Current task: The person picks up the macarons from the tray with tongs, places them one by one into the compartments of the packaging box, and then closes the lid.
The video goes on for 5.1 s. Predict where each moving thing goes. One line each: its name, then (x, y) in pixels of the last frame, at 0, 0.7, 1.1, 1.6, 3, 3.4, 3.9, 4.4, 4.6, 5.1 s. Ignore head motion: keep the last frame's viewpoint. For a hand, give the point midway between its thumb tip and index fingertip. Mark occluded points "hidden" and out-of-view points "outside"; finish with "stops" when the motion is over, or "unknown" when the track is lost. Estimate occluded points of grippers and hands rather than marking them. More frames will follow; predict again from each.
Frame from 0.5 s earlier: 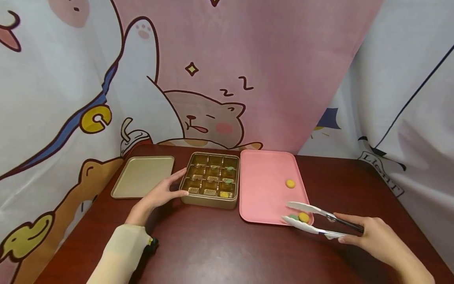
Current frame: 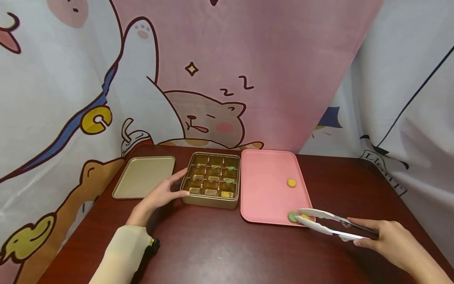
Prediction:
white-tipped metal tongs: (340, 227) (324, 216) (320, 218) (319, 216) (287, 189) (266, 184) (248, 184) (272, 186) (289, 189) (343, 216)
green macaron: (293, 217) (280, 203) (281, 202) (279, 196) (251, 172) (229, 170) (212, 179) stops
right hand: (357, 231) (336, 220) (334, 222) (331, 218) (298, 191) (276, 186) (260, 185) (284, 187) (303, 192) (359, 219)

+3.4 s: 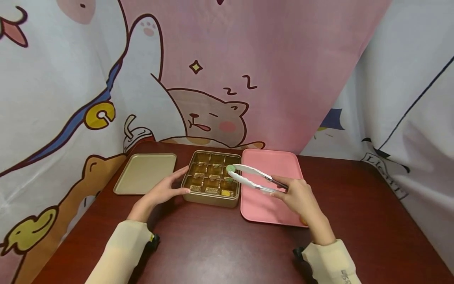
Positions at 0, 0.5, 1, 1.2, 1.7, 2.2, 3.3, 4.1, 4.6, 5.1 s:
white-tipped metal tongs: (267, 184) (249, 183) (273, 185) (290, 189) (343, 218) (353, 229) (346, 223) (317, 218) (323, 221) (314, 216)
green macaron: (231, 169) (213, 177) stops
yellow macaron: (304, 220) (304, 220) (304, 220) (304, 220) (304, 220) (304, 220) (305, 207) (285, 203) (284, 205) (275, 199)
right hand: (276, 186) (260, 185) (285, 187) (304, 193) (359, 221) (370, 232) (360, 226) (330, 222) (336, 226) (325, 219)

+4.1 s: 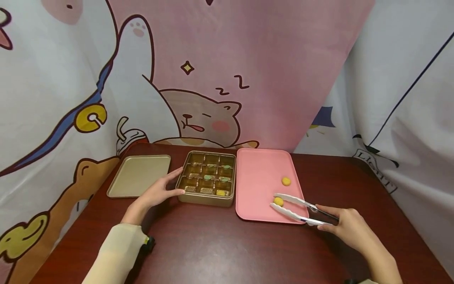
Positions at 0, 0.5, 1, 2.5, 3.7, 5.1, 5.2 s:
white-tipped metal tongs: (311, 215) (316, 217) (308, 213) (242, 192) (296, 190) (320, 201) (319, 201)
yellow macaron: (279, 201) (278, 203) (269, 197) (205, 190) stops
right hand: (323, 218) (329, 222) (318, 215) (253, 193) (307, 193) (331, 204) (331, 203)

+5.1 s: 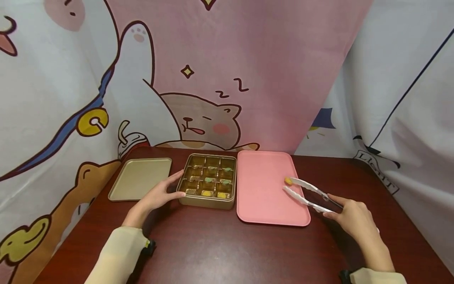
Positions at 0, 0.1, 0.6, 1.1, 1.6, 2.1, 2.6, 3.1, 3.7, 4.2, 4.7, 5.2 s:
white-tipped metal tongs: (321, 203) (320, 202) (318, 198) (320, 202) (322, 208) (308, 205) (301, 200) (287, 191) (253, 185) (218, 187) (209, 187) (242, 175)
yellow macaron: (289, 181) (287, 183) (288, 182) (295, 192) (297, 195) (283, 194) (276, 188) (262, 180) (227, 175) (214, 181) (202, 186) (190, 191)
right hand: (332, 205) (332, 204) (331, 201) (332, 205) (334, 210) (320, 209) (312, 202) (298, 193) (265, 188) (230, 188) (220, 189) (254, 177)

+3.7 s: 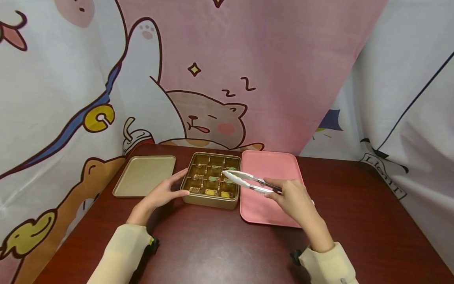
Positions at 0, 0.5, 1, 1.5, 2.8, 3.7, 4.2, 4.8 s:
white-tipped metal tongs: (258, 185) (223, 186) (214, 186) (248, 175) (331, 189) (341, 194) (341, 195) (343, 198)
yellow macaron: (231, 175) (219, 180) (206, 185) (194, 190) stops
right hand: (270, 189) (234, 188) (225, 189) (259, 178) (342, 189) (353, 197) (353, 190) (301, 175)

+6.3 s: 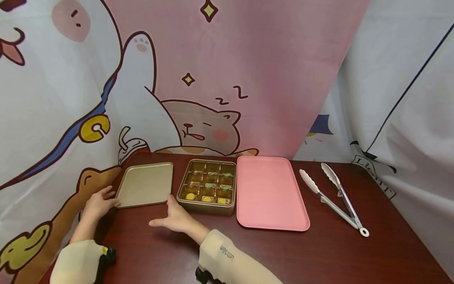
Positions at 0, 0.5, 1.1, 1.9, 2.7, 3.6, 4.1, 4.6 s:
square gold tin lid: (145, 185) (141, 192) (143, 177) (199, 150) (207, 164) (207, 177) stops
right hand: (164, 208) (165, 206) (180, 187) (232, 165) (243, 160) (238, 177) stops

